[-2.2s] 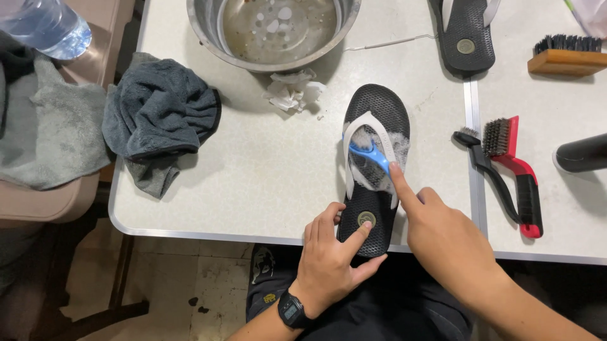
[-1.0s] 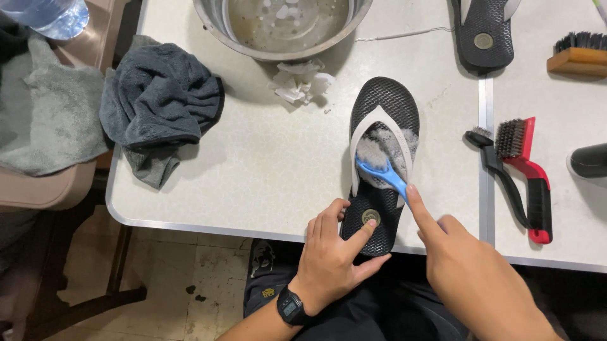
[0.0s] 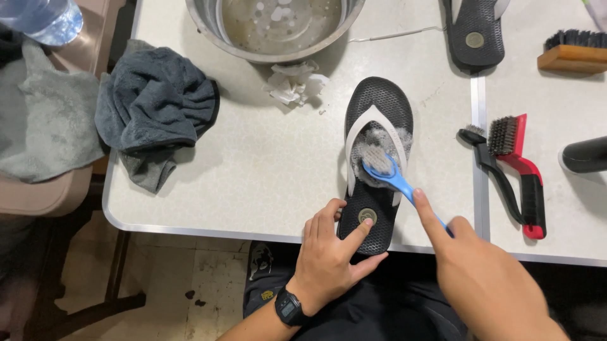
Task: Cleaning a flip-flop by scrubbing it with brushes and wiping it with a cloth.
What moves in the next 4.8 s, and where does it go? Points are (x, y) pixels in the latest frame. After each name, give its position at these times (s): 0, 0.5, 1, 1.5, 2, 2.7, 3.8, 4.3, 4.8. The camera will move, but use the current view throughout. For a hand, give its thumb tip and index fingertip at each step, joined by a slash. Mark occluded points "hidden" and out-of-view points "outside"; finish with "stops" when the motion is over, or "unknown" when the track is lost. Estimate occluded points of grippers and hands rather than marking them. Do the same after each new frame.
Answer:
black flip-flop with white straps: (376, 165) (377, 166) (377, 167) (377, 165) (378, 164) (364, 159) (373, 158) (380, 163) (382, 167)
blue long-handled scrub brush: (414, 196) (423, 221) (407, 184) (394, 171) (395, 174) (425, 178) (403, 174) (420, 170) (440, 178)
left hand: (384, 251)/(368, 221) (387, 252)/(369, 221) (386, 252)/(369, 223) (385, 251)/(370, 221) (386, 250)/(371, 220) (356, 218)/(320, 156) (367, 197)/(341, 161) (368, 200)/(347, 165) (368, 200)/(349, 168)
right hand: (457, 256)/(419, 193) (469, 284)/(426, 220) (442, 243)/(410, 180) (423, 227)/(398, 165) (425, 231)/(400, 170) (435, 231)/(432, 182) (420, 217)/(409, 169) (434, 215)/(426, 170) (454, 228)/(446, 178)

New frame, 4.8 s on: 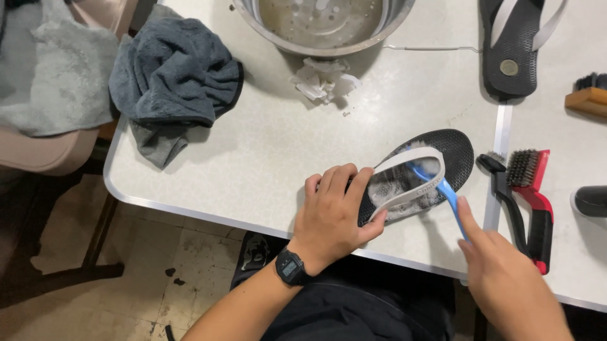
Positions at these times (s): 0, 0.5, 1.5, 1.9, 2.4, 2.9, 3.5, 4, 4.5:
black flip-flop with white straps: (404, 181) (408, 190) (409, 192) (411, 190) (410, 189) (414, 191) (416, 191) (414, 196) (418, 198)
blue long-handled scrub brush: (452, 200) (437, 200) (441, 221) (431, 210) (436, 212) (445, 202) (451, 208) (440, 210) (433, 222)
left hand: (384, 211)/(369, 177) (386, 213)/(374, 177) (395, 233)/(373, 179) (396, 232)/(373, 178) (393, 232)/(372, 178) (392, 231)/(374, 180) (393, 230)/(376, 182) (395, 232)/(377, 182) (397, 222)/(379, 179)
right hand: (460, 251)/(459, 200) (444, 250)/(444, 199) (445, 276)/(448, 227) (434, 265)/(436, 215) (440, 267)/(441, 217) (446, 246)/(448, 200) (453, 262)/(458, 211) (446, 262)/(447, 211) (439, 276)/(441, 225)

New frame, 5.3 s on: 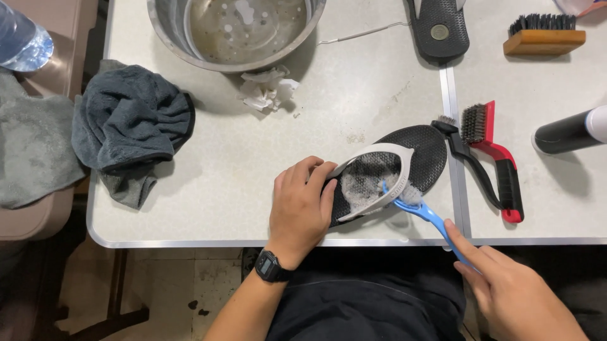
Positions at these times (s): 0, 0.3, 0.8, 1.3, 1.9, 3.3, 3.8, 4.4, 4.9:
blue long-handled scrub brush: (434, 219) (409, 200) (439, 211) (436, 215) (419, 194) (410, 178) (399, 185) (391, 185) (392, 188)
right hand: (457, 271)/(447, 221) (425, 254)/(418, 204) (458, 264)/(448, 212) (455, 263)/(443, 213) (435, 243)/(426, 197) (437, 231)/(417, 177) (414, 235)/(406, 187) (403, 234)/(397, 187) (405, 234)/(398, 186)

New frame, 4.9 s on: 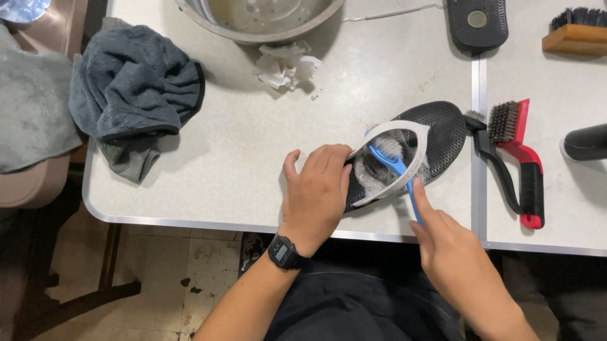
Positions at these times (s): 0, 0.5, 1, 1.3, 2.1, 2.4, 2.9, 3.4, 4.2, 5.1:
blue long-handled scrub brush: (410, 182) (416, 176) (427, 186) (443, 196) (452, 212) (462, 223) (492, 108) outside outside (330, 71)
right hand: (418, 231)/(416, 180) (427, 231)/(424, 181) (441, 241)/(437, 192) (455, 250)/(451, 199) (477, 266)/(466, 221) (514, 282)/(477, 233) (520, 185)/(507, 111) (366, 3)/outside (352, 2)/outside (362, 95)/(336, 66)

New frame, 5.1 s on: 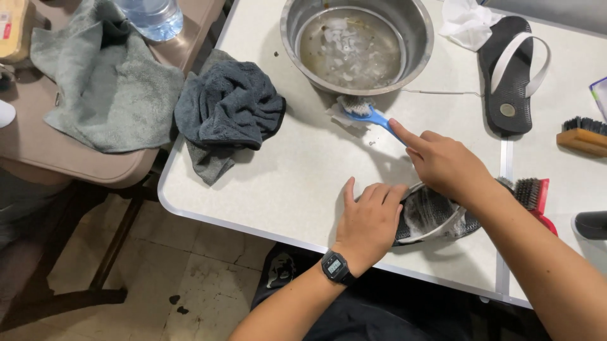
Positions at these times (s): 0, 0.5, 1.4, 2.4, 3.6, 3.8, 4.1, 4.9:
blue long-handled scrub brush: (391, 127) (395, 117) (406, 124) stops
dark blue-gray cloth with pink underside: (230, 106) (230, 106) (255, 111) (488, 312) (480, 307) (476, 304) (468, 306) (474, 267)
left hand: (399, 204)/(404, 189) (401, 206)/(406, 186) (244, 119)/(238, 126) outside (497, 321)/(477, 326) (496, 320)/(469, 327) (487, 312)/(465, 318) (434, 236)/(421, 237)
right hand: (414, 151)/(395, 124) (432, 139)/(401, 111) (468, 273)/(459, 252) (505, 336)/(522, 308) outside/(505, 320) (499, 333)/(493, 322) (481, 333)/(481, 312) (497, 254)/(500, 251)

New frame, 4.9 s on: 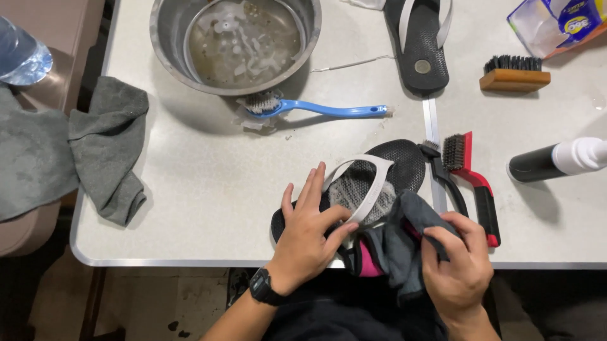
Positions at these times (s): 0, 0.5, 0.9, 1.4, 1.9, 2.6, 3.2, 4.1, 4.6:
dark blue-gray cloth with pink underside: (406, 244) (382, 229) (382, 227) (389, 230) (372, 228) (388, 241) (387, 245) (345, 237) (356, 245)
left hand: (356, 224)/(347, 226) (354, 223)/(348, 224) (354, 217)/(349, 217) (354, 221)/(348, 222) (352, 217)/(353, 214) (351, 216)/(343, 220) (352, 214)/(345, 217) (325, 264)/(327, 234) (330, 258)/(319, 251)
right hand: (426, 226)/(424, 223) (382, 220)/(379, 188) (377, 203)/(380, 182) (405, 204)/(390, 185) (372, 221)/(345, 201) (407, 225)/(384, 228) (389, 224)/(368, 221) (350, 218)/(341, 195) (362, 221)/(345, 218)

